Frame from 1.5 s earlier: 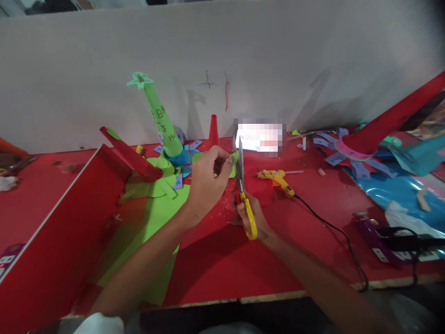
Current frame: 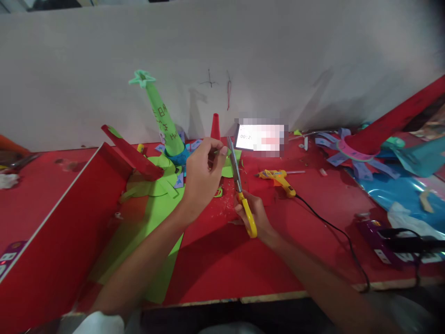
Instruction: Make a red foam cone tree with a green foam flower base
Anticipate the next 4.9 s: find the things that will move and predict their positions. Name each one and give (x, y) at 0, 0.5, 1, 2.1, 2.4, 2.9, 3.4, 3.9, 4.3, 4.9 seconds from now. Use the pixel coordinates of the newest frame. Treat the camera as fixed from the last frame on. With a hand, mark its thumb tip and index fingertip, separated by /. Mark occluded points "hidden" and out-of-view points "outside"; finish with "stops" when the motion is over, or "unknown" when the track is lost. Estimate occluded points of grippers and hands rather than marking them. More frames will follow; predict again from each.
small green foam piece: (227, 151) (228, 151) (234, 156) (229, 152) (225, 150) (229, 150) (235, 154) (236, 155) (234, 154) (231, 152)
left hand: (226, 148)/(224, 155) (232, 149)/(225, 160) (236, 157)/(230, 169) (231, 149)/(223, 163) (228, 150)/(225, 155) (229, 149)/(225, 159) (236, 158)/(232, 167) (237, 157)/(230, 168) (236, 155)/(229, 167) (233, 149)/(227, 161)

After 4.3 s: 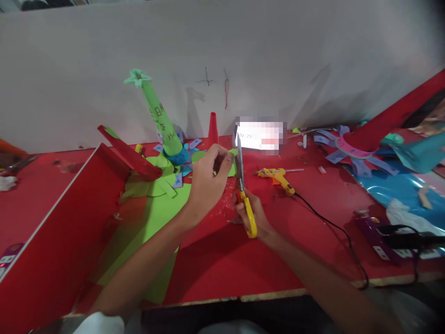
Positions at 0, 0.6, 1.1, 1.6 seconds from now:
small green foam piece: (232, 153) (229, 151) (222, 149) (222, 144)
left hand: (233, 154)/(227, 166) (231, 149)/(224, 160) (227, 147)/(221, 154) (227, 145)/(219, 153)

